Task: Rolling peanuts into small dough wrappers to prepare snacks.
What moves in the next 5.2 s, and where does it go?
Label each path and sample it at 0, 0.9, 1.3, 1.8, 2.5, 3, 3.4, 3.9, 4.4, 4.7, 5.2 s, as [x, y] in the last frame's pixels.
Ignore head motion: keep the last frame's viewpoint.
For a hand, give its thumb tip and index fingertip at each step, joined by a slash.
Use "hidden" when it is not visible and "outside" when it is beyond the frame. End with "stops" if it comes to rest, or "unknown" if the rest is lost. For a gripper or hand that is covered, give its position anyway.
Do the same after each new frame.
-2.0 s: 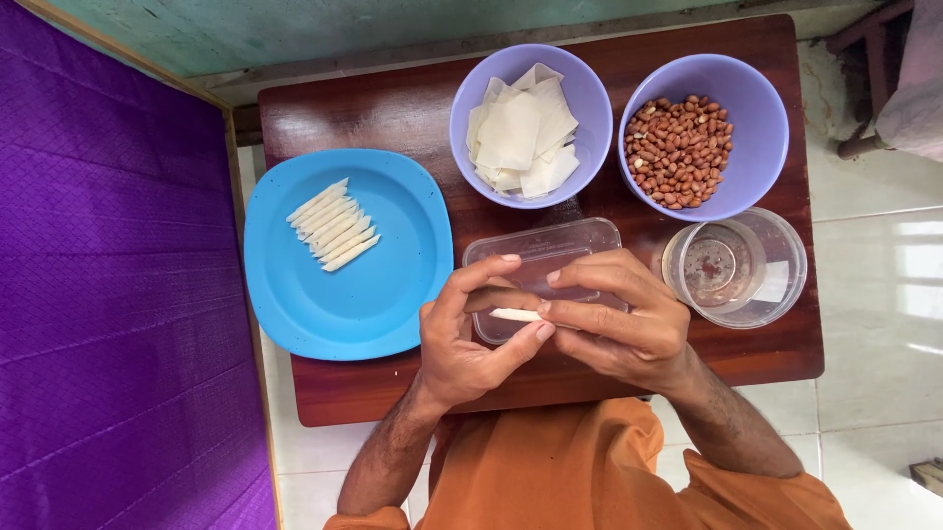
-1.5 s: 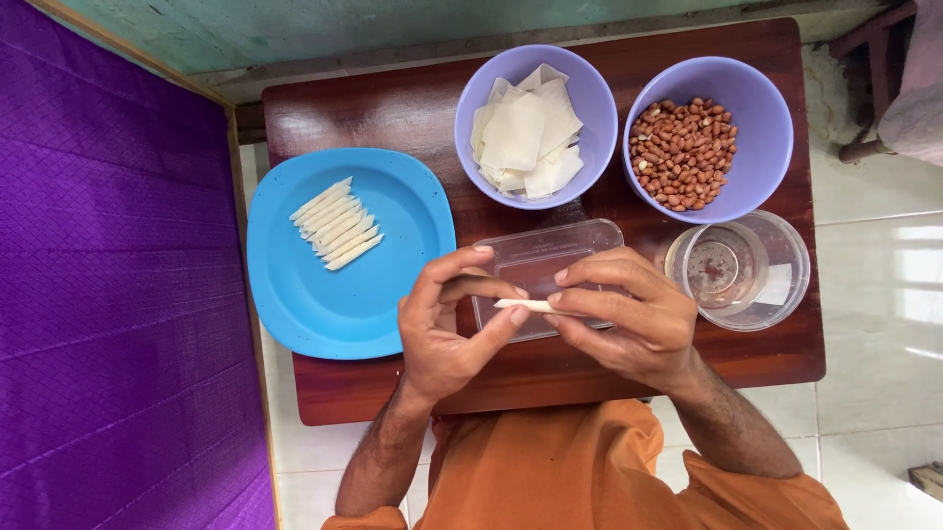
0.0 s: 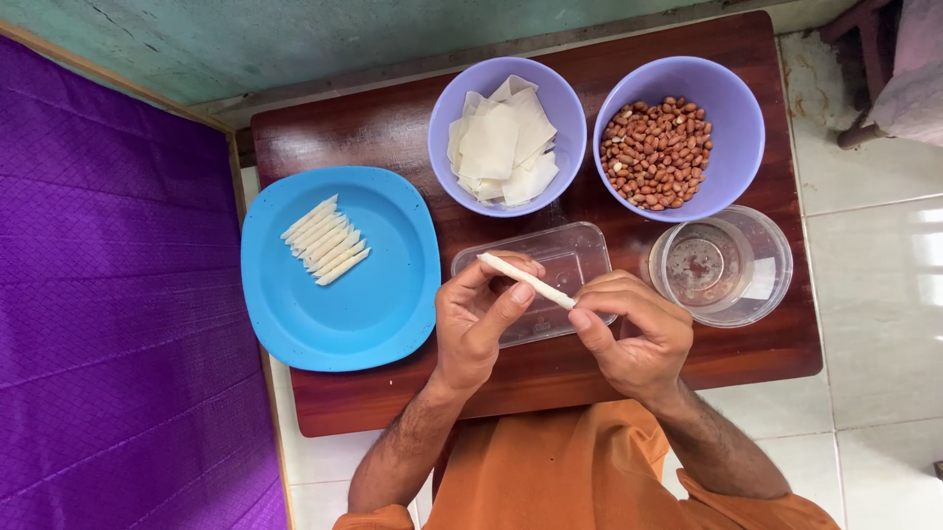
rolled white dough stick: [528, 281] [485, 306] [437, 320] [392, 332] [325, 317] [325, 280] [310, 285] [311, 297] [327, 318] [345, 337] [353, 317]
left hand: [528, 289]/[535, 276] [485, 314]/[489, 295] [456, 329]/[458, 316] [410, 338]/[399, 312] [329, 317]/[319, 314] [320, 286]/[317, 282] [318, 296]/[283, 284] [322, 306]/[296, 296] [335, 317]/[301, 293] [350, 324]/[318, 291] [351, 329]/[328, 301]
right hand: [572, 307]/[574, 310] [532, 332]/[528, 308] [456, 338]/[441, 322] [404, 347]/[393, 339] [340, 305]/[329, 307] [336, 271]/[333, 271] [327, 281]/[318, 282] [320, 312]/[305, 301] [328, 307]/[291, 290] [357, 317]/[343, 317] [363, 314]/[374, 305]

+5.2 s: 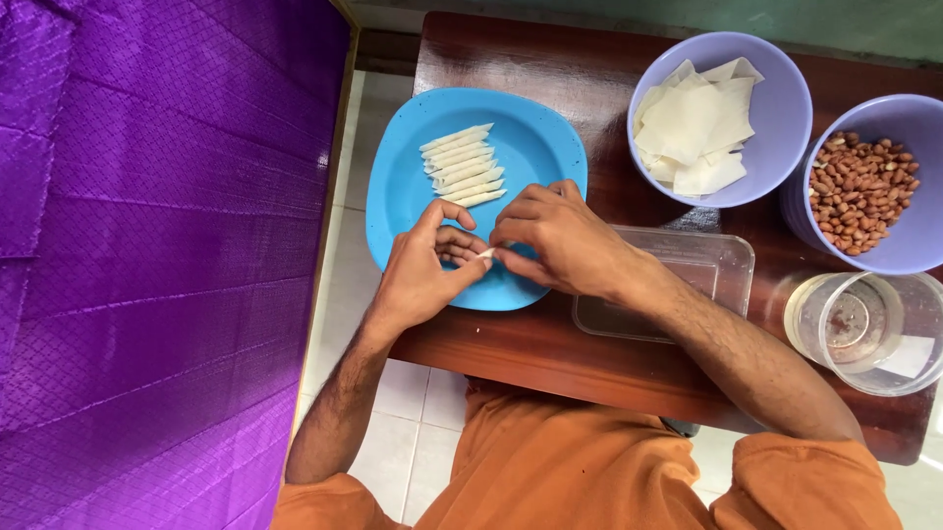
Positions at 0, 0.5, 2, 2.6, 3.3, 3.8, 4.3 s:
rolled white dough stick: [486, 255] [483, 218] [480, 200] [480, 203] [468, 203] [469, 208] hidden
left hand: [483, 266]/[469, 230] [473, 226]/[479, 219] [471, 207]/[473, 205] [467, 212]/[464, 209] [463, 207]/[457, 170] [470, 212]/[465, 175] [581, 211]/[574, 215]
right hand: [497, 256]/[508, 251] [494, 214]/[504, 214] [499, 201]/[508, 198] [502, 201]/[510, 197] [490, 198]/[485, 180] [489, 207]/[485, 189] [624, 220]/[623, 208]

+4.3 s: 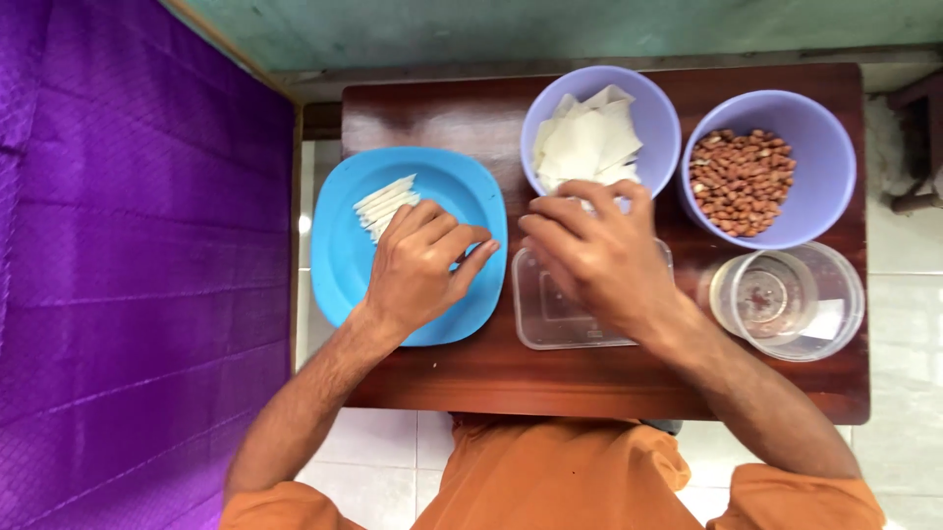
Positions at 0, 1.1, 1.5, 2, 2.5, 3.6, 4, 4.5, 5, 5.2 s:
thin square dough wrapper: hidden [596, 156] [635, 140] [678, 173] [669, 243] [624, 250] [630, 257] [617, 260] [608, 261] [614, 256]
left hand: [492, 234]/[486, 237] [589, 157]/[585, 155] [615, 150]/[619, 137] [654, 186]/[662, 165] [680, 314]/[695, 290] [614, 270]/[614, 248] [620, 277]/[619, 259] [608, 281]/[605, 225] [600, 261]/[597, 245] [599, 265]/[597, 249]
right hand: [530, 235]/[525, 224] [607, 166]/[611, 153] [642, 152]/[642, 139] [710, 184]/[691, 177] [697, 270]/[703, 246] [638, 270]/[648, 217] [621, 275]/[633, 227] [630, 262]/[624, 225] [623, 258]/[616, 227] [621, 259]/[612, 245]

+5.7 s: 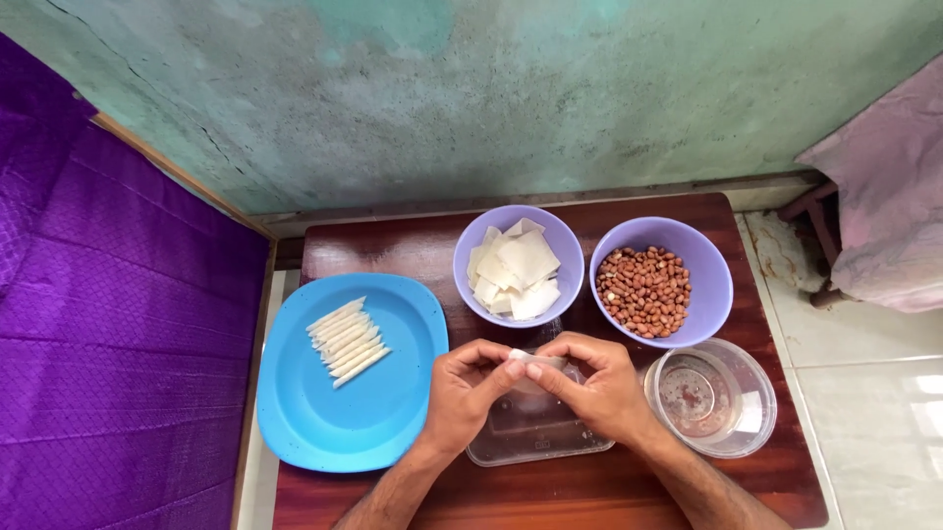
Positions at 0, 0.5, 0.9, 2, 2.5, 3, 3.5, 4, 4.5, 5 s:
left hand: [518, 372]/[518, 363] [514, 369]/[515, 359] [524, 386]/[524, 364] [507, 355]/[506, 354] [527, 381]/[533, 351] [509, 358]/[506, 355] [524, 373]/[519, 365] [527, 365]/[510, 347] [548, 390]/[539, 342] [535, 383]/[520, 331]
right hand: [531, 375]/[532, 372] [560, 349]/[553, 336] [535, 376]/[534, 376] [535, 368]/[536, 361] [536, 373]/[534, 373] [543, 370]/[540, 361] [550, 344]/[545, 334] [551, 344]/[552, 324] [547, 354]/[553, 324] [569, 333]/[563, 316]

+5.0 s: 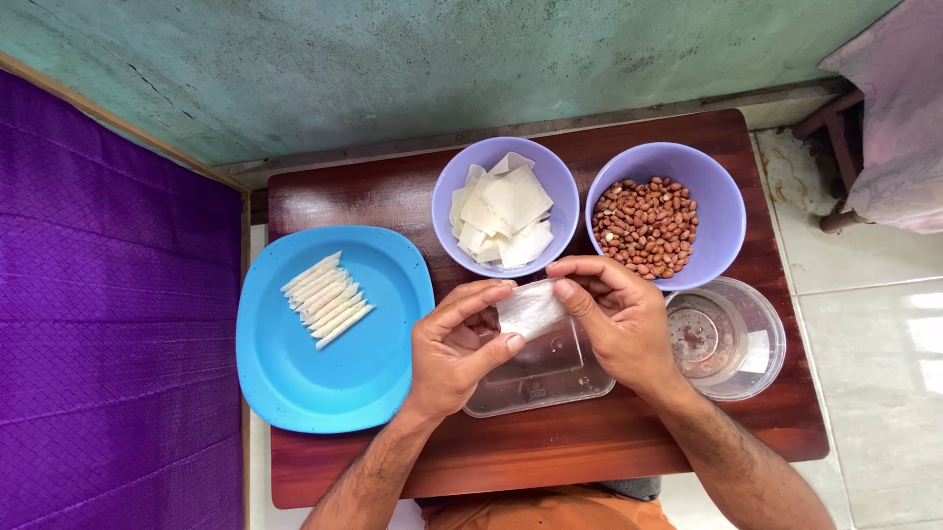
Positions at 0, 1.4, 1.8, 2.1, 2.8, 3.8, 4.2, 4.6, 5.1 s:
thin square dough wrapper: [530, 309] [508, 318] [522, 316] [523, 305] [503, 315] [523, 321] [537, 318] [552, 340] [541, 345]
left hand: [527, 341]/[510, 286] [495, 309]/[496, 305] [500, 315]/[508, 318] [525, 322]/[517, 294] [523, 316]/[491, 267] [528, 330]/[518, 325] [537, 331]/[515, 287] [555, 364]/[565, 338] [538, 364]/[549, 331]
right hand: [562, 285]/[556, 267] [533, 322]/[528, 318] [545, 311]/[543, 296] [543, 321]/[531, 314] [515, 367]/[508, 312] [551, 308]/[543, 300] [566, 335]/[567, 278] [579, 362]/[566, 328] [566, 361]/[559, 344]

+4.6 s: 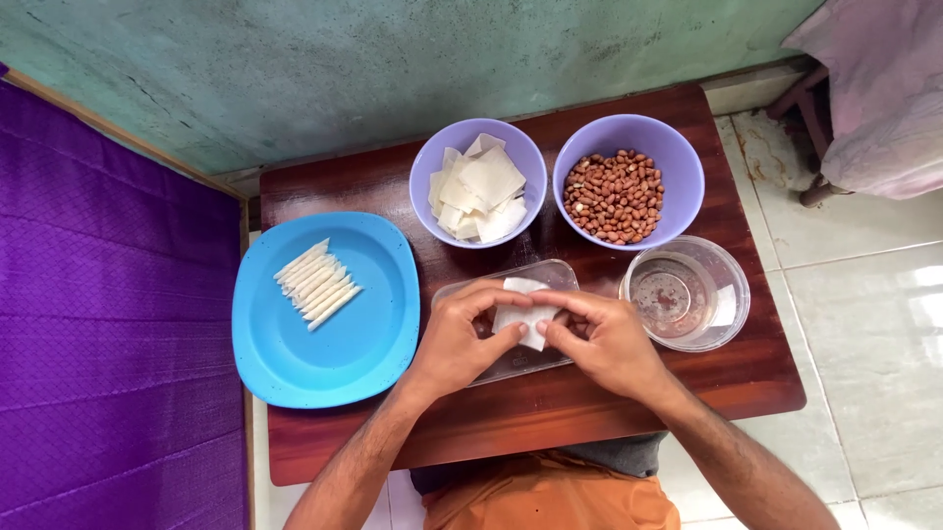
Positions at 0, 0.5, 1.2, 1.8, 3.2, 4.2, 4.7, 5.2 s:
left hand: [523, 330]/[531, 304] [511, 334]/[519, 302] [540, 337]/[541, 311] [588, 208]/[591, 178] [617, 213]/[636, 173] [574, 180]/[599, 164] [596, 204]/[597, 178] [612, 171]/[614, 169]
right hand: [549, 329]/[534, 297] [539, 332]/[532, 316] [632, 263]/[627, 241] [628, 202]/[619, 197] [680, 179]/[691, 180] [643, 192]/[633, 176] [673, 177]/[652, 174] [672, 171]/[665, 174]

